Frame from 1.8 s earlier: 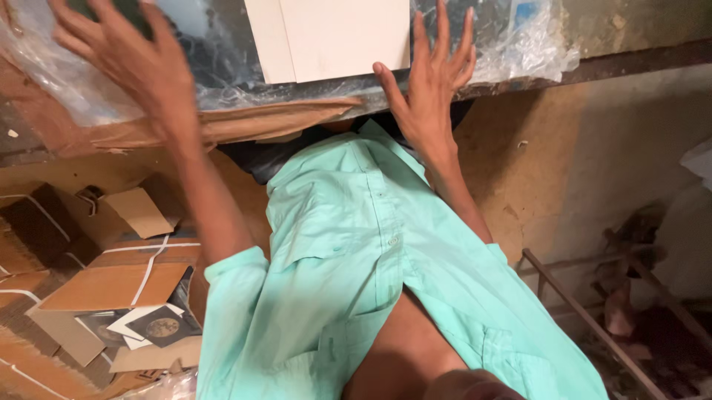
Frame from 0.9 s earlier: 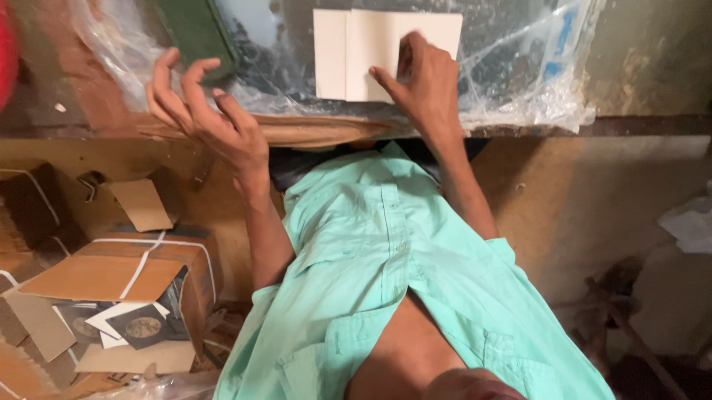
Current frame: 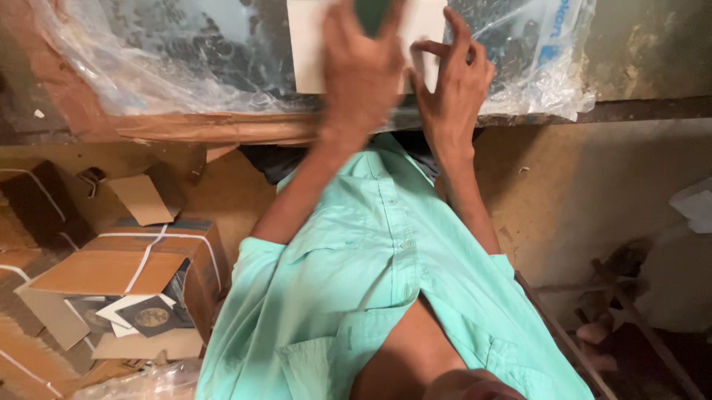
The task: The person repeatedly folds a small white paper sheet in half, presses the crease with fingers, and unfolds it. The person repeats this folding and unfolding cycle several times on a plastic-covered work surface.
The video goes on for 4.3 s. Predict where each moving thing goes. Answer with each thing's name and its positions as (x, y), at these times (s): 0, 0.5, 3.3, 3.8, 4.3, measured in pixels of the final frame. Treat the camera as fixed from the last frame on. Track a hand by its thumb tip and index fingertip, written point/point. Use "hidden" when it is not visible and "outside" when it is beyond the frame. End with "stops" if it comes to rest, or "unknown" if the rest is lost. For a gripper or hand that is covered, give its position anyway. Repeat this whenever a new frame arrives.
dark green oblong pressing tool: (373, 13) (408, 30) outside outside outside
small white paper sheet: (409, 42) (357, 35) (408, 36) stops
left hand: (400, 57)/outside (345, 91)/(385, 59) (164, 37)/outside (155, 40)/outside outside
right hand: (415, 74)/(449, 16) (323, 120)/(332, 68) unknown

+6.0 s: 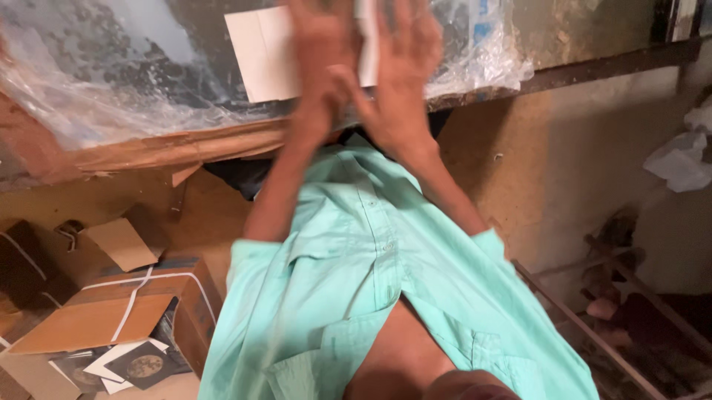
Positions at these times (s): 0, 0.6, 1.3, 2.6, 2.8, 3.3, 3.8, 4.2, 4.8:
dark green oblong pressing tool: (334, 11) (115, 39) (115, 39) (360, 26) (435, 21) (139, 29) (133, 68) stops
small white paper sheet: (289, 50) (322, 44) (315, 42) (319, 46) (319, 49) (334, 50) (326, 51) (315, 53) (320, 49)
left hand: (348, 32)/outside (218, 63)/(208, 26) (163, 94)/(145, 57) (374, 64)/(348, 23) (441, 50)/outside (165, 35)/(113, 5) (177, 70)/(156, 39) (155, 76)/(131, 47) (169, 70)/(146, 43)
right hand: (327, 71)/(362, 8) (365, 66)/(356, 32) unknown

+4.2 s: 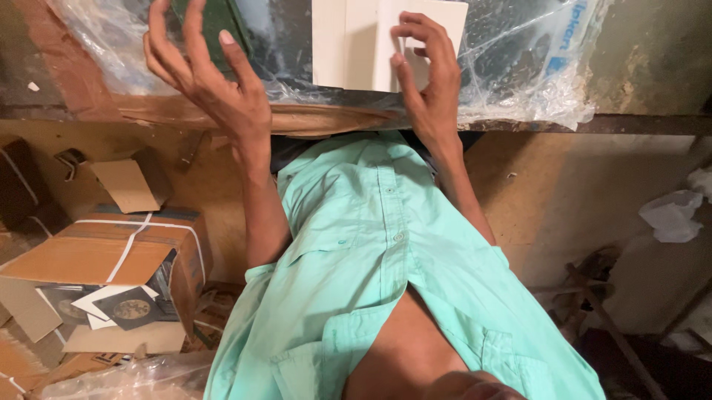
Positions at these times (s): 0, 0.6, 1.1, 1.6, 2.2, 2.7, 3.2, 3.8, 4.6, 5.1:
dark green oblong pressing tool: (214, 28) (214, 28) (214, 28) (214, 28) (196, 3) (257, 25) (307, 41) (500, 53) (176, 18) (176, 18)
small white paper sheet: (387, 44) (388, 40) (383, 41) (390, 39) (392, 62) (398, 50) (412, 66) (389, 55) (395, 51) (388, 43)
left hand: (222, 36)/outside (235, 32)/outside (230, 34)/(211, 5) (223, 38)/(208, 1) (238, 6)/outside (279, 4)/outside (336, 56)/(329, 8) (500, 67)/(486, 36) (281, 48)/(259, 11) (221, 55)/(206, 16)
right hand: (396, 55)/(397, 33) (384, 55)/(375, 38) (429, 43)/(435, 19) (380, 39)/(406, 37) (386, 55)/(397, 15) (431, 74)/(462, 28) (397, 100)/(448, 32) (357, 99)/(382, 37) (426, 84)/(464, 48) (380, 48)/(386, 17)

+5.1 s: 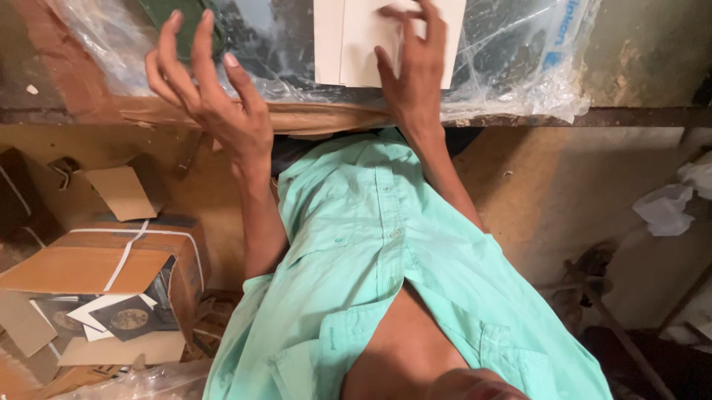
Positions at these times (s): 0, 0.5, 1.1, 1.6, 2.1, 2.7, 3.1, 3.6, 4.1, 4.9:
dark green oblong pressing tool: (184, 24) (184, 24) (359, 15) (378, 37) (311, 28) (212, 14) (214, 23) (214, 23) (308, 7) (448, 52)
small white paper sheet: (387, 40) (386, 40) (410, 46) (411, 52) (403, 49) (391, 49) (388, 40) (389, 48) (394, 49) (395, 51)
left hand: (226, 52)/(212, 15) (218, 40)/(201, 3) (382, 38)/outside (380, 86)/(379, 44) unknown

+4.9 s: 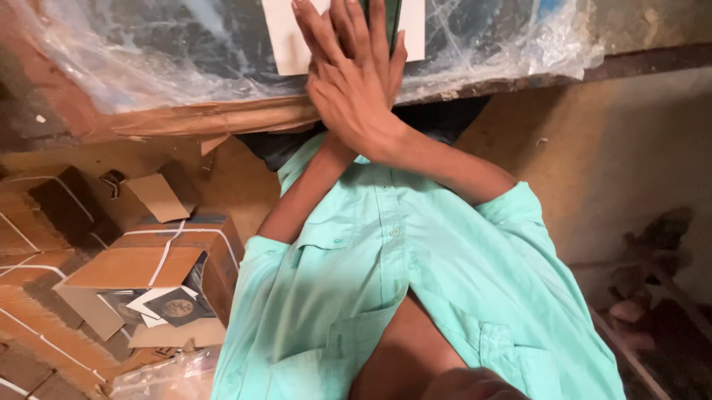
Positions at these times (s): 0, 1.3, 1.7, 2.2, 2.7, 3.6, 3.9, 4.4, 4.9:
dark green oblong pressing tool: (378, 17) (64, 21) (64, 21) outside (330, 4) outside outside outside outside
small white paper sheet: (339, 24) (325, 15) (328, 16) (360, 15) (345, 26) (346, 22) (350, 24) (357, 20) (359, 9)
left hand: (392, 35)/(369, 2) (154, 64)/(110, 23) (135, 50)/(95, 15) (344, 19)/outside (357, 57)/(326, 16) (493, 13)/outside outside (194, 39)/(142, 7) (141, 94)/(94, 74)
right hand: (311, 77)/(314, 42) (322, 34)/(348, 2) outside (389, 39)/outside (304, 114)/(317, 39) (298, 94)/(308, 14) (392, 53)/outside (404, 57)/(415, 14) (343, 28)/outside

